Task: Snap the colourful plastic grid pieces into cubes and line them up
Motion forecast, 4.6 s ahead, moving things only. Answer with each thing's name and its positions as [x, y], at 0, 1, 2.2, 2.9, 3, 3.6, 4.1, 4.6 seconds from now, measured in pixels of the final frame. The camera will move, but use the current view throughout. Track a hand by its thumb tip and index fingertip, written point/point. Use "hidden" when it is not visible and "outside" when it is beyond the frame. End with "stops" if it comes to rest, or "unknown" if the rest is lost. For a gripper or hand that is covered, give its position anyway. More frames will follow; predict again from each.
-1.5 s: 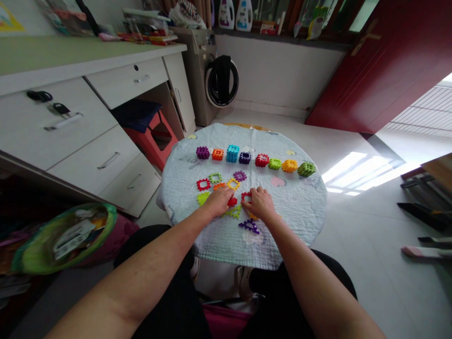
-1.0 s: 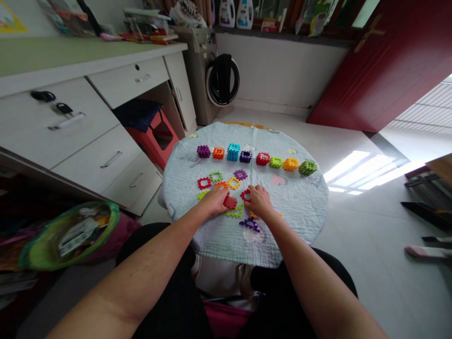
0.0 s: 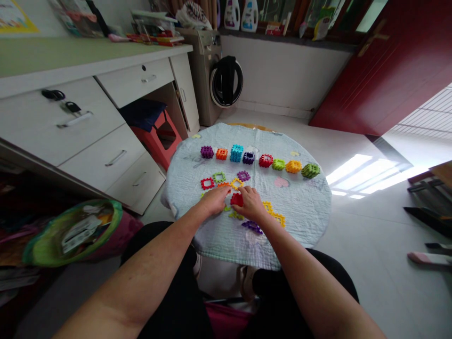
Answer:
solid red square piece: [237, 200] [246, 187] [265, 158] [265, 156] [265, 156] hidden hidden hidden
purple square grid piece: [244, 175] [244, 175] [244, 175] [244, 175] [244, 175] [244, 175] [248, 184] [249, 185]
left hand: [223, 203]/[232, 193] [219, 180]/[221, 173] [218, 177]/[219, 171] [209, 171]/[210, 165] [208, 171]/[209, 166] [211, 185]/[211, 179] [214, 187]/[217, 184] [236, 189]/[238, 176]
right hand: [234, 205]/[237, 192] [245, 193]/[248, 184] [268, 166]/[267, 151] [267, 165]/[268, 149] [265, 171]/[265, 158] [253, 191]/[247, 181] [254, 186]/[250, 184] [252, 192]/[247, 177]

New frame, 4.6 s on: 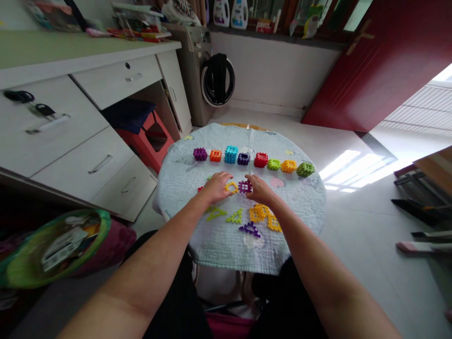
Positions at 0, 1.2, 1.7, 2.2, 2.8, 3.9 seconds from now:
purple square grid piece: [245, 187] [201, 154] [200, 150] [200, 150] [201, 152] hidden
dark purple triangle piece: [250, 229] [250, 229] [250, 229] [250, 229] [250, 230] [243, 196]
left hand: [231, 193]/[234, 179] [201, 164]/[203, 152] [195, 156]/[201, 149] [197, 158]/[199, 144] [242, 232]/[246, 228] [249, 203]/[246, 205]
right hand: [248, 195]/[243, 179] [253, 207]/[246, 189] [255, 205]/[249, 190] [255, 205]/[249, 191] [255, 204]/[252, 195] [245, 196]/[247, 196]

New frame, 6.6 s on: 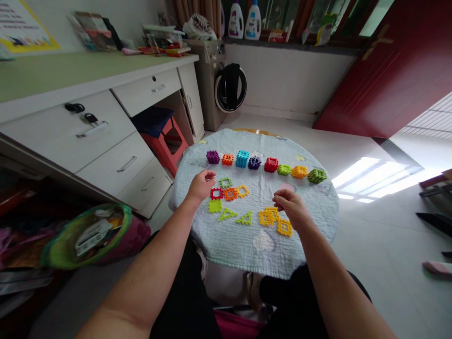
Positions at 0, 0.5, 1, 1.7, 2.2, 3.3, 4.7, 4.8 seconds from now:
orange square grid piece: [230, 194] [230, 194] [235, 193] [233, 194] [234, 196] hidden [232, 157] [232, 157]
yellow square grid piece: [266, 218] [266, 218] [266, 218] [266, 218] [266, 218] [266, 218] [264, 198] [269, 194]
yellow square grid piece: [273, 212] [273, 212] [273, 212] [273, 212] [273, 212] [273, 212] [271, 204] [270, 203]
left hand: [215, 179]/[216, 175] [229, 195]/[229, 189] [236, 198]/[236, 191] [231, 201]/[232, 190] [234, 202]/[231, 192] unknown
right hand: [275, 198]/[275, 196] [280, 195]/[280, 195] [280, 196]/[280, 196] [283, 195]/[282, 195] [278, 199]/[277, 199] [270, 202]/[268, 201] [268, 204]/[267, 209] [271, 200]/[271, 206]

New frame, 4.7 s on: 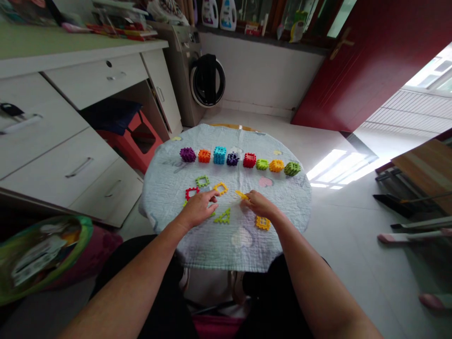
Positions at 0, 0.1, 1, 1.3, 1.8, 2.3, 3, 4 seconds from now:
yellow square grid piece: [242, 195] [246, 190] [261, 192] [254, 191] [250, 194] [248, 195] [277, 163] [277, 163]
yellow square grid piece: [248, 200] [248, 199] [250, 196] [249, 197] [249, 197] [247, 198] [275, 166] hidden
left hand: [217, 205]/[220, 196] [216, 206]/[220, 197] [210, 206]/[212, 197] [195, 206]/[197, 202] [185, 201]/[188, 193] [187, 201]/[192, 196] [191, 196]/[193, 193] [196, 199]/[195, 194]
right hand: [245, 201]/[245, 205] [249, 196]/[249, 202] [260, 197]/[265, 190] [254, 197]/[258, 189] [246, 199]/[253, 192] [247, 199]/[253, 195] [277, 170]/[278, 161] [266, 193]/[263, 183]

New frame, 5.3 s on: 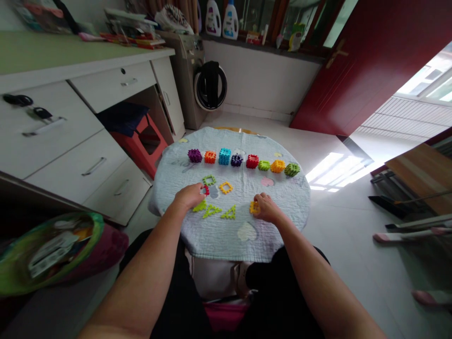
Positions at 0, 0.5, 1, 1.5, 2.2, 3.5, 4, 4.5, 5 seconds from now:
yellow square grid piece: [255, 208] [224, 187] [223, 187] [244, 187] [279, 162] [277, 163] hidden hidden hidden
yellow square frame piece: [226, 188] [224, 189] [223, 189] [243, 190] [278, 165] hidden hidden hidden hidden
solid lime square piece: [200, 205] [200, 205] [200, 205] [200, 205] [200, 205] [200, 205] [200, 204] [220, 196] [221, 202]
left hand: [205, 196]/[203, 191] [201, 193]/[202, 191] [202, 193]/[203, 191] [203, 193]/[204, 191] [201, 193]/[201, 191] [192, 197]/[197, 192] [197, 208]/[198, 200] [214, 196]/[219, 194] [220, 209]/[219, 197]
right hand: [255, 213]/[253, 203] [229, 192]/[221, 183] [227, 194]/[221, 184] [244, 195]/[244, 187] [282, 168]/[280, 158] [234, 218]/[228, 209] [241, 214]/[236, 207] [239, 214]/[235, 204] [239, 211]/[235, 203]

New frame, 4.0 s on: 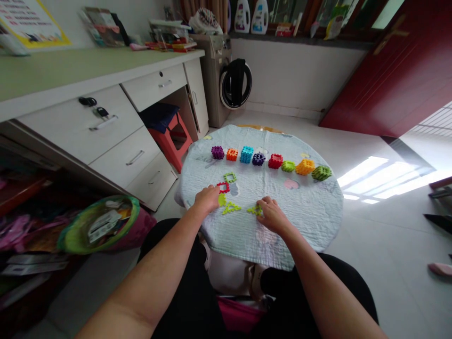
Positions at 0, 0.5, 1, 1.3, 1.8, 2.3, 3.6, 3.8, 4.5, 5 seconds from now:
solid lime square piece: [221, 200] [241, 194] [242, 200] [251, 202] [258, 199] [269, 195] stops
lime triangle piece: [256, 210] [255, 210] [256, 209] [255, 209] [254, 210] [255, 208] [259, 204] [252, 201] [261, 200] [266, 199]
lime triangle piece: [230, 208] [230, 208] [230, 208] [230, 208] [230, 208] [230, 208] [238, 216] [254, 207] [257, 206] [267, 198]
left hand: [218, 203]/[219, 195] [235, 194]/[239, 192] [239, 207]/[239, 195] [249, 208]/[250, 197] [251, 201]/[254, 193] [236, 180]/[237, 177] [235, 178]/[236, 176] [235, 179]/[236, 177] [222, 170]/[223, 168] [238, 198]/[238, 199]
right hand: [261, 215]/[256, 207] [259, 215]/[256, 204] [259, 212]/[255, 202] [252, 208]/[248, 192] [259, 206]/[256, 194] [250, 210]/[249, 205] [241, 221]/[237, 213] [253, 208]/[252, 200] [263, 211]/[259, 205] [274, 202]/[265, 196]

